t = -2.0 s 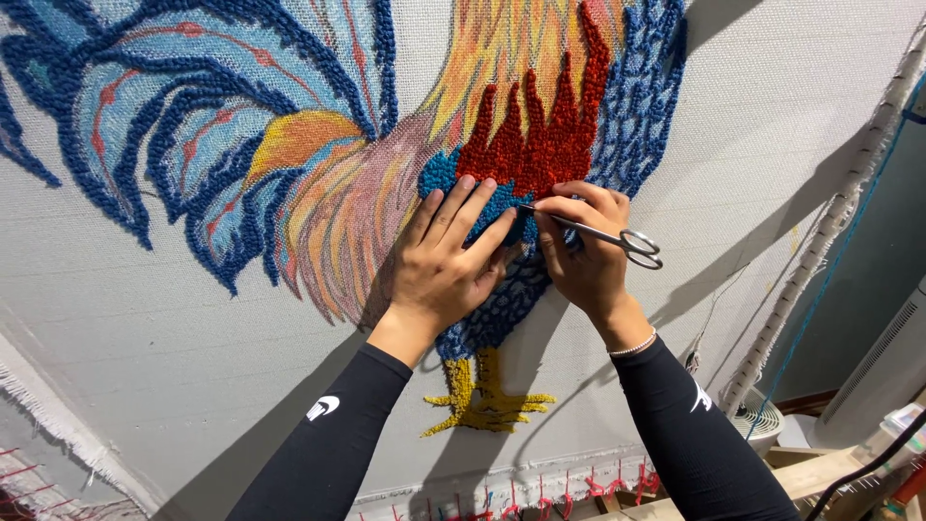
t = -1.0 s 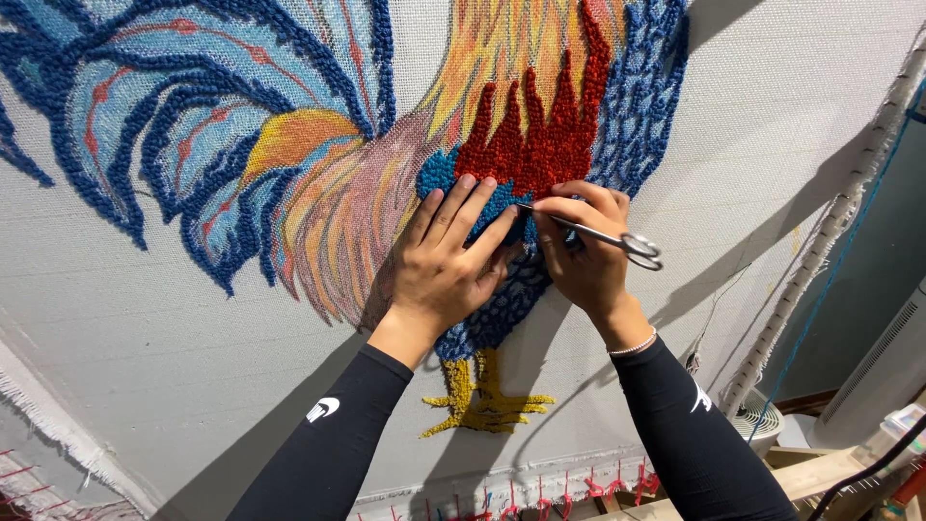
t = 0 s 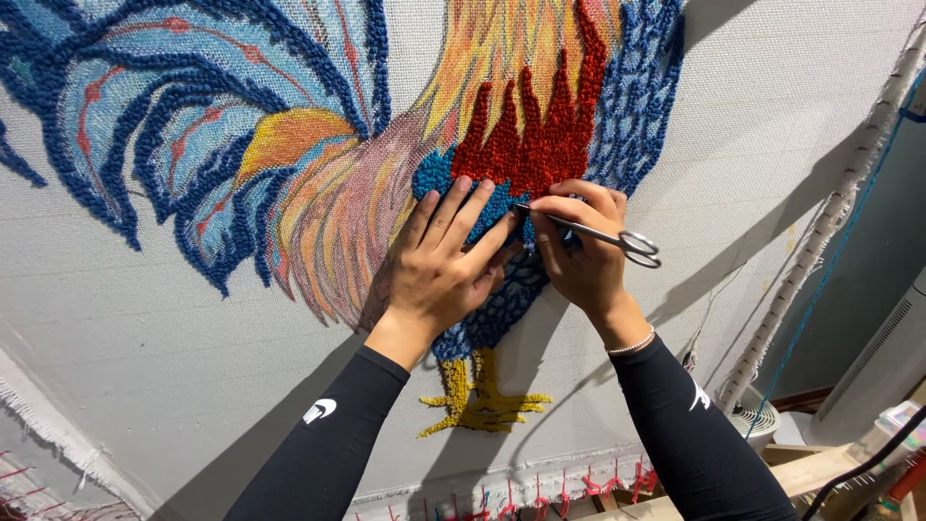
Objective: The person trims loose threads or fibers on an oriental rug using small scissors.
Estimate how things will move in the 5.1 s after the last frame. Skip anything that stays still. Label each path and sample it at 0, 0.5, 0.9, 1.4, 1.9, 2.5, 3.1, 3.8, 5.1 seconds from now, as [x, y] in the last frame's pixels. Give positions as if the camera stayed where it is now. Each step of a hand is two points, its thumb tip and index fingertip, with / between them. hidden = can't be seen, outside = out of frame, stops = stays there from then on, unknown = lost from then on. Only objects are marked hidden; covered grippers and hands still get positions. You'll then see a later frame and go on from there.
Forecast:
small silver scissors: [595, 233] [631, 242] [617, 253] [626, 240] [648, 235] [605, 239] [612, 230] stops
left hand: [495, 249]/[512, 212] [495, 255]/[514, 217] [521, 237]/[533, 193] [527, 226]/[530, 190] [535, 218]/[526, 216] [525, 222]/[522, 186] [519, 223]/[526, 176] stops
right hand: [533, 214]/[536, 203] [571, 215]/[576, 206] [560, 229]/[561, 221] [567, 219]/[569, 211] [584, 215]/[586, 205] [547, 219]/[551, 210] [553, 215]/[556, 206] stops

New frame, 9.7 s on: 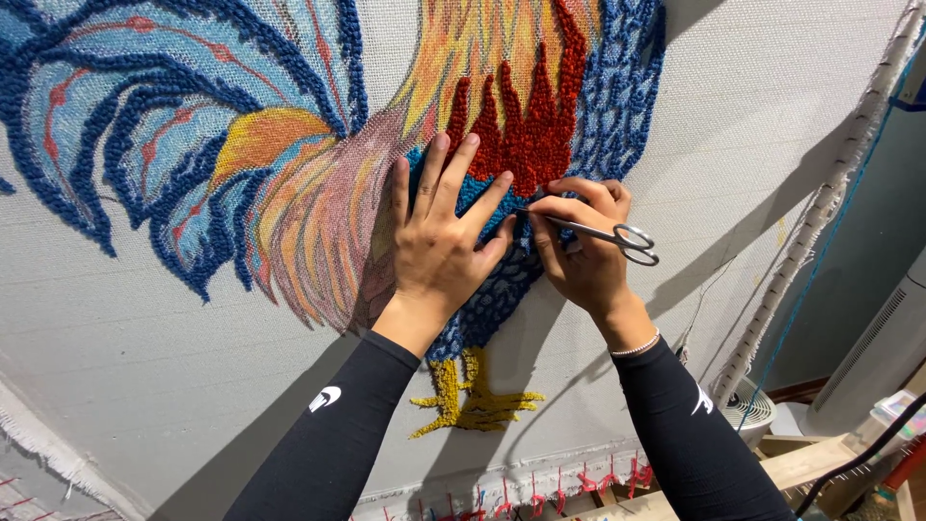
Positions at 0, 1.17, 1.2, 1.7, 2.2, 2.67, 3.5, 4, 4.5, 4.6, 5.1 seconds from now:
small silver scissors: [593, 232] [593, 227] [594, 228] [595, 221] [597, 223] [601, 225] [603, 269] [610, 259] [591, 252] [604, 251] [609, 256]
left hand: [509, 220]/[508, 173] [511, 240]/[512, 205] [511, 239]/[513, 205] [510, 246]/[514, 207] [515, 245]/[516, 206] [514, 249]/[518, 203] [518, 286]/[510, 225] [522, 287]/[522, 229] [526, 278]/[523, 225] [528, 276]/[524, 221] [523, 290]/[523, 235]
right hand: [532, 219]/[535, 208] [532, 210]/[536, 200] [533, 211]/[538, 201] [535, 205]/[538, 198] [536, 206]/[537, 201] [541, 208]/[544, 201] [549, 240]/[551, 234] [553, 234]/[554, 231] [537, 228]/[541, 224] [546, 230]/[549, 223] [551, 232]/[553, 227]

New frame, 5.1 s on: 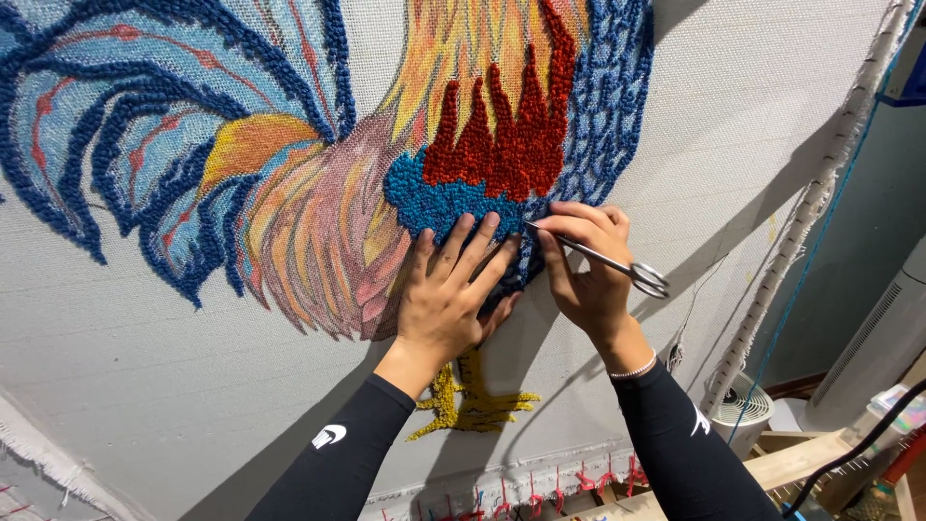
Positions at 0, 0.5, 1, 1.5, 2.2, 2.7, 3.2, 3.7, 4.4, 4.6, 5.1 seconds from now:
small silver scissors: [599, 256] [583, 262] [600, 272] [598, 269] [568, 243] [584, 234] [569, 235] [580, 232] [693, 270] [663, 290] [641, 293]
left hand: [515, 290]/[514, 235] [512, 289]/[503, 236] [513, 293]/[496, 236] [507, 293]/[478, 227] [513, 284]/[499, 208] [514, 275]/[501, 203] [513, 280]/[502, 205] [515, 278]/[502, 205] [470, 314]/[403, 256] [486, 331]/[420, 270] [509, 307]/[479, 239]
right hand: [541, 232]/[543, 228] [529, 233]/[531, 230] [542, 242]/[546, 240] [545, 240]/[548, 233] [516, 213]/[518, 209] [524, 216]/[526, 205] [515, 208]/[516, 202] [521, 212]/[522, 207] [674, 256]/[618, 266] [645, 283]/[605, 303] [609, 286]/[589, 286]

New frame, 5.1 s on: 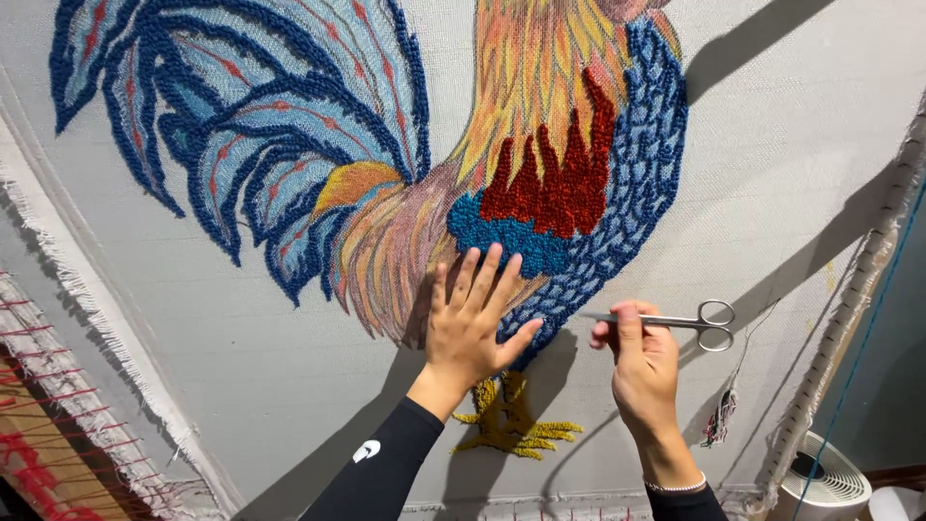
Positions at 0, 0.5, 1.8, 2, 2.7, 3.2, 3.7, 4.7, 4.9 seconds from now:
small silver scissors: [660, 320] [606, 296] [579, 273] [574, 273] [583, 269] [587, 271] [574, 271] [568, 279] [587, 279]
left hand: [537, 319]/[515, 258] [531, 301]/[507, 242] [529, 304]/[517, 249] [529, 305]/[517, 250] [525, 304]/[514, 250] [528, 304]/[514, 251] [528, 302]/[513, 249] [527, 300]/[508, 243] [528, 302]/[504, 239]
right hand: [630, 311]/[613, 310] [565, 276]/[566, 263] [537, 256]/[539, 248] [534, 254]/[535, 248] [535, 257]/[539, 249] [536, 257]/[542, 251] [532, 256]/[532, 249] [526, 255]/[528, 251] [540, 258]/[540, 251]

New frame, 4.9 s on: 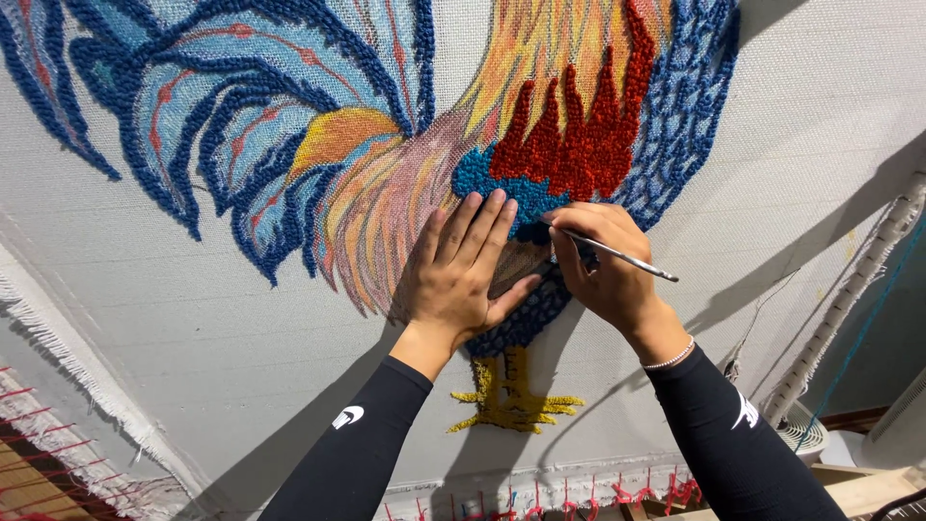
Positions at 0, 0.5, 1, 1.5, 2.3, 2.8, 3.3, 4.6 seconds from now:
small silver scissors: [613, 252] [595, 252] [592, 256] [611, 253] [605, 256] [613, 253] [615, 251] [597, 254]
left hand: [534, 276]/[508, 204] [531, 274]/[507, 204] [532, 275]/[508, 205] [536, 278]/[509, 206] [534, 278]/[510, 207] [534, 277]/[512, 207] [534, 277]/[512, 208] [526, 281]/[518, 223]

